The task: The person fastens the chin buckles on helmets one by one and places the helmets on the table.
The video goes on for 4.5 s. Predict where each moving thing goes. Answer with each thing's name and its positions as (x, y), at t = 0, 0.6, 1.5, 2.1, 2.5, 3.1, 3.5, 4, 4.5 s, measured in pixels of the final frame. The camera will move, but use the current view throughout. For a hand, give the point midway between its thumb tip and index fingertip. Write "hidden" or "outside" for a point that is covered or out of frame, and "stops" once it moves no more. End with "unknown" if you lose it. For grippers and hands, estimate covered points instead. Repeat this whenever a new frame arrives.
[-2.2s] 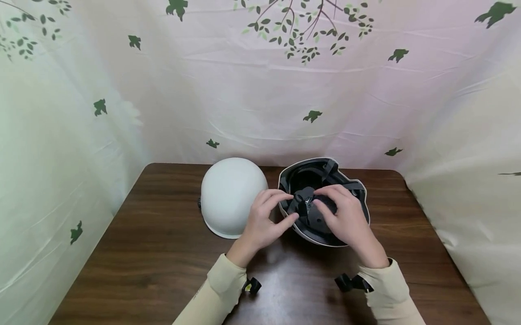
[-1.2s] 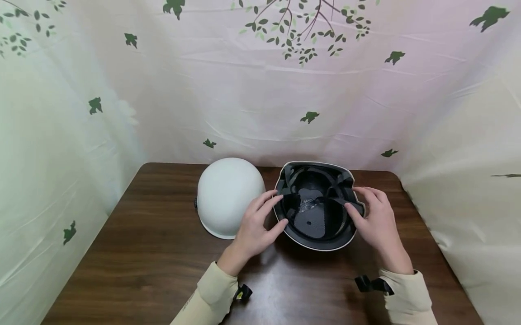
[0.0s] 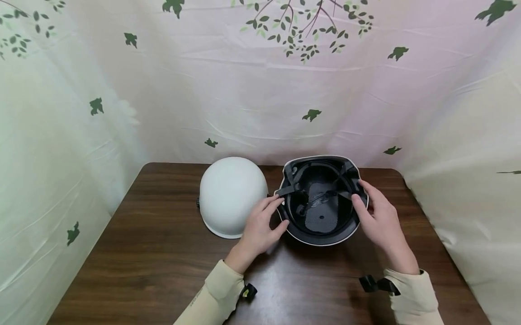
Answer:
left hand: (289, 212) (293, 217) (298, 219) (302, 220) (299, 215) (345, 196) (355, 197) (354, 198) (351, 200)

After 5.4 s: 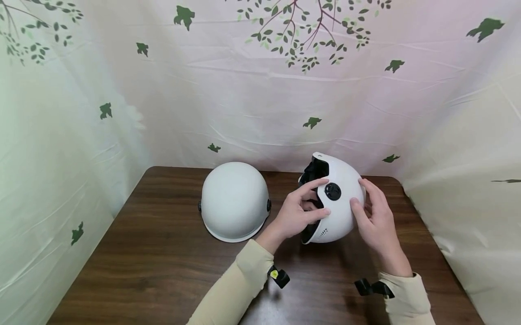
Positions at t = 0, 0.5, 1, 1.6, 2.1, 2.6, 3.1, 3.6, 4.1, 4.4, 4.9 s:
white helmet: (332, 198) (333, 197) (332, 198) (332, 199) (326, 197) (324, 199) (322, 199) (320, 199) (313, 209) stops
left hand: (334, 197) (323, 192) (314, 188) (314, 189) (305, 185) (299, 191) (298, 193) (298, 194) (297, 192) (288, 189) (286, 185)
right hand: (361, 190) (361, 187) (361, 187) (364, 189) (355, 188) (353, 194) (348, 194) (346, 196) (336, 204) (328, 204) (328, 204)

